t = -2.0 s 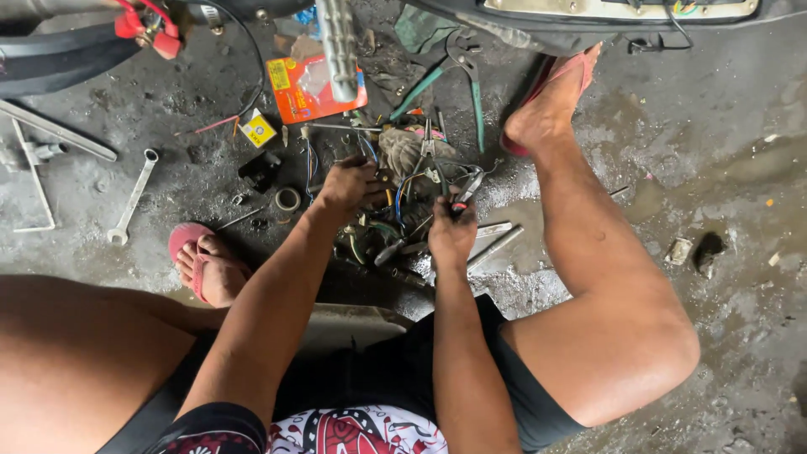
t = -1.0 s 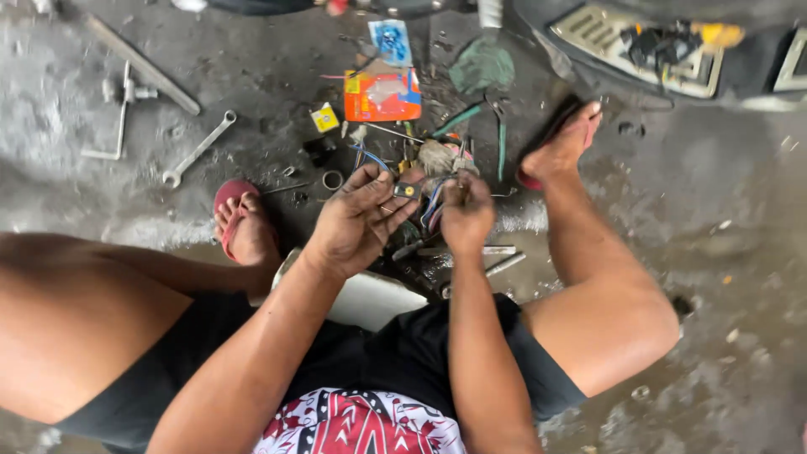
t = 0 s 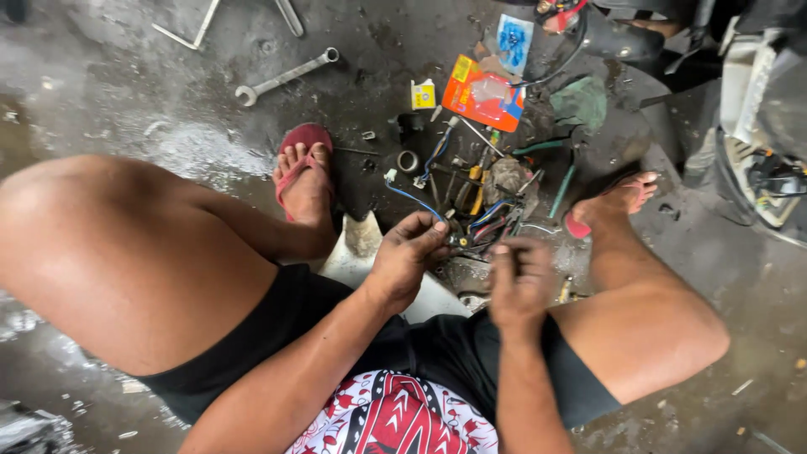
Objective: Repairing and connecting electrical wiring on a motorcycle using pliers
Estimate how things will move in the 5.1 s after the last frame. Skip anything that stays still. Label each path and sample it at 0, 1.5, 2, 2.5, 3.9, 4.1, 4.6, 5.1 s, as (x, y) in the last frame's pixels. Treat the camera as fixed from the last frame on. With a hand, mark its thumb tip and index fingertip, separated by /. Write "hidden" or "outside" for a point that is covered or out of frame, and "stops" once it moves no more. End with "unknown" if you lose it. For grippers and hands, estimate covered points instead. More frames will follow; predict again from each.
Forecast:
small black switch with blue wires: (454, 237) (360, 161) (434, 196) (550, 240) (610, 180) (610, 181) (622, 174) (623, 175)
small off-white plastic cap: hidden hidden (482, 171) (604, 247) (629, 170) (628, 172) (638, 172) (635, 172)
left hand: (448, 224)/(445, 226) (340, 159)/(349, 149) (425, 197)/(432, 181) (555, 257)/(545, 261) (597, 180)/(612, 167) (599, 176)/(607, 166) (621, 183)/(631, 161) (622, 175)/(631, 165)
right hand: (500, 247)/(503, 245) (369, 133)/(369, 134) (475, 185)/(491, 172) (603, 253)/(613, 248) (642, 177)/(643, 159) (642, 178)/(641, 160) (650, 182)/(648, 169) (647, 181)/(635, 169)

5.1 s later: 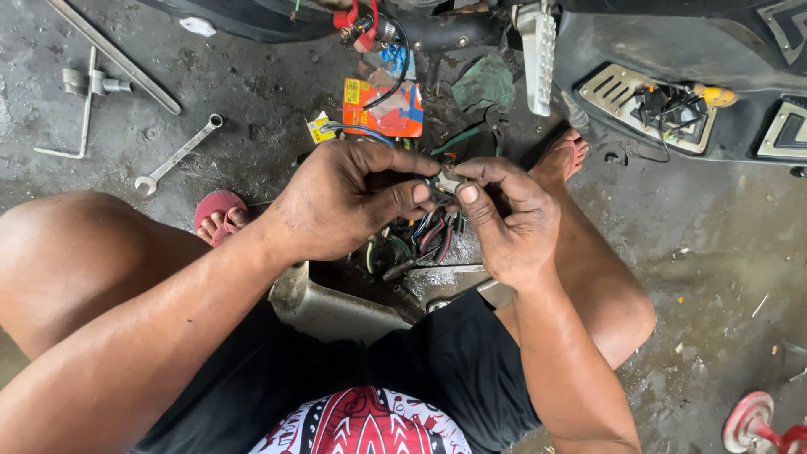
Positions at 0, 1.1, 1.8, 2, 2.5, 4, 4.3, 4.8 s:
small black switch with blue wires: (435, 189) (388, 119) (279, 128) (272, 127) (316, 151) (420, 214) stops
small off-white plastic cap: (449, 182) (496, 153) (434, 153) (418, 153) (382, 154) (435, 206) (435, 206) (439, 200)
left hand: (427, 192)/(445, 175) (385, 141)/(393, 111) (282, 129)/(270, 125) (272, 133)/(265, 123) (310, 165)/(322, 142) (412, 216)/(431, 196) (409, 216)/(430, 199) (416, 212)/(437, 197)
right hand: (463, 187)/(456, 175) (498, 159)/(503, 146) (422, 186)/(427, 178) (384, 186)/(386, 171) (386, 165)/(384, 157) (437, 217)/(446, 199) (435, 217)/(443, 200) (443, 211)/(447, 193)

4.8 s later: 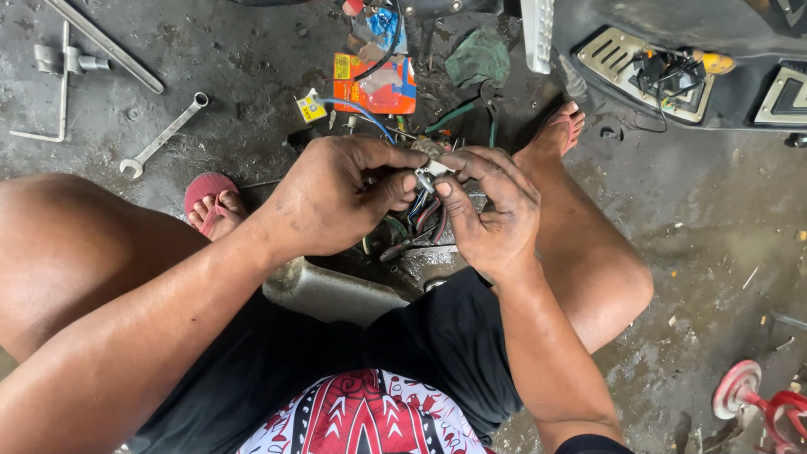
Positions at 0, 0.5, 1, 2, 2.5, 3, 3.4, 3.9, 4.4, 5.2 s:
small black switch with blue wires: (421, 180) (420, 179) (418, 186) (419, 184) (417, 180) (417, 191) (418, 187) (393, 153) (336, 105) (321, 113)
small off-white plastic cap: (436, 168) (434, 171) (431, 179) (433, 176) (432, 172) (431, 181) (431, 180) (401, 131) (329, 77) (322, 90)
left hand: (413, 181)/(434, 166) (411, 181)/(425, 171) (420, 182)/(423, 177) (421, 172)/(420, 182) (417, 171)/(419, 185) (416, 184)/(417, 193) (417, 183)/(416, 197) (393, 143)/(399, 145) (321, 89)/(321, 96) (311, 100)/(315, 109)
right hand: (441, 179)/(445, 160) (441, 180)/(447, 165) (436, 185)/(444, 167) (458, 174)/(452, 164) (449, 170)/(447, 159) (449, 175)/(443, 171) (448, 172)/(443, 169) (499, 150)/(491, 143) (503, 143)/(491, 138) (429, 184)/(428, 181)

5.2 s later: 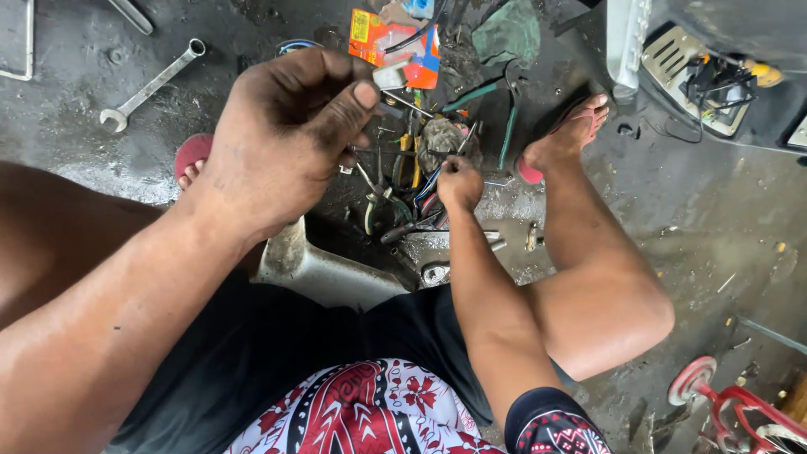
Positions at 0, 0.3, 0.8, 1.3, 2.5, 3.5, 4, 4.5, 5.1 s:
small black switch with blue wires: (385, 103) (390, 91) (385, 86) (386, 79) (367, 58) (382, 65) (389, 68) (407, 68) (414, 71)
small off-white plastic cap: (390, 77) (396, 71) (389, 66) (389, 53) (367, 37) hidden hidden (407, 51) (418, 51)
green and cream needle-nose pliers: (380, 202) (380, 202) (380, 202) (380, 202) (380, 202) (378, 194) (517, 154) (493, 152) (486, 156)
left hand: (376, 88)/(377, 97) (383, 84)/(386, 88) (374, 77)/(374, 80) (373, 67)/(373, 72) (354, 50)/(353, 60) (366, 26)/(358, 65) (375, 46)/(355, 88) (392, 57)/(388, 76) (400, 56)/(390, 78)
right hand: (446, 166)/(446, 162) (456, 149)/(453, 146) (455, 137)/(456, 134) (399, 155)/(402, 141) (433, 121)/(430, 114) (371, 190)/(389, 186) (576, 117)/(589, 123) (491, 141)/(502, 143) (483, 176)/(482, 171)

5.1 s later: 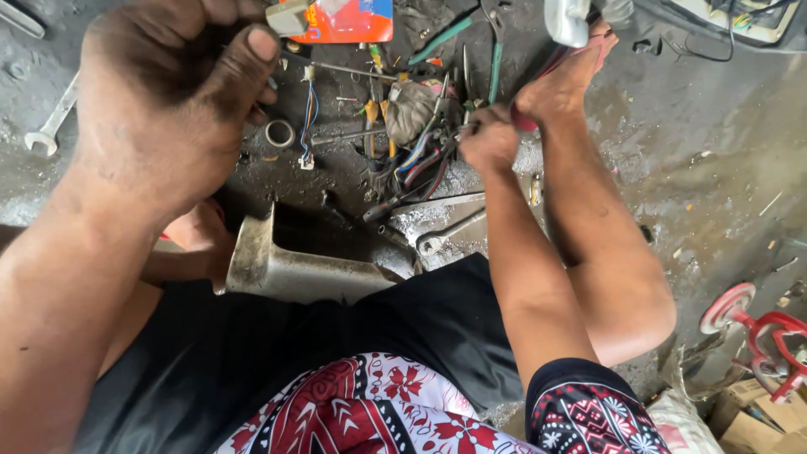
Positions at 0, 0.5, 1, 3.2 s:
small black switch with blue wires: (290, 48) (299, 52) (312, 47) hidden
small off-white plastic cap: (286, 18) (293, 20) (307, 18) hidden
left hand: (266, 29)/(254, 66) (270, 28)/(265, 63) (284, 29)/(277, 64) (141, 94)/(145, 136)
right hand: (469, 129)/(467, 124) (471, 114)/(478, 106) (439, 150)/(461, 158) (426, 203)/(428, 208)

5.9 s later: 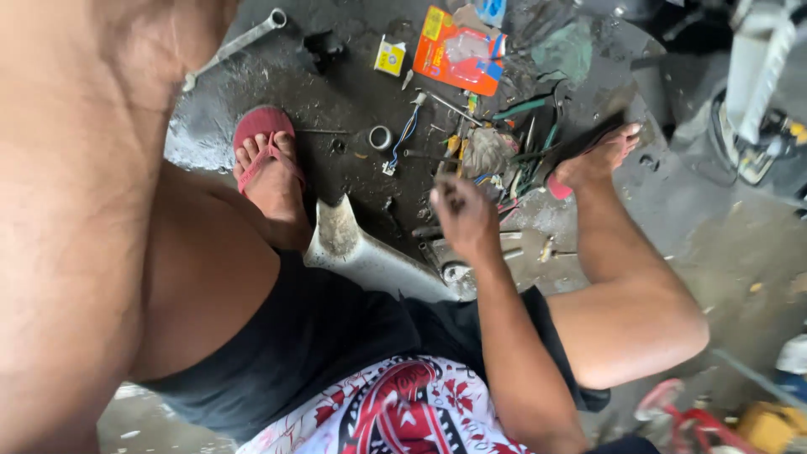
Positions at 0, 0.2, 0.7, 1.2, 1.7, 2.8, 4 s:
small black switch with blue wires: hidden hidden (451, 298) (435, 306) (442, 301) (452, 296) (448, 295)
small off-white plastic cap: hidden hidden hidden (441, 308) (449, 305) (458, 297) (454, 294)
left hand: outside/(71, 2) (353, 53)/(353, 126) (450, 301)/(437, 305) (425, 311)/(416, 312) (444, 304)/(434, 305) (437, 296)/(431, 299) (445, 300)/(437, 297)
right hand: (434, 193)/(437, 183) (425, 285)/(423, 272) (466, 319)/(476, 292) (445, 320)/(458, 300) (450, 314)/(455, 299) (481, 303)/(476, 291) (472, 296)/(477, 291)

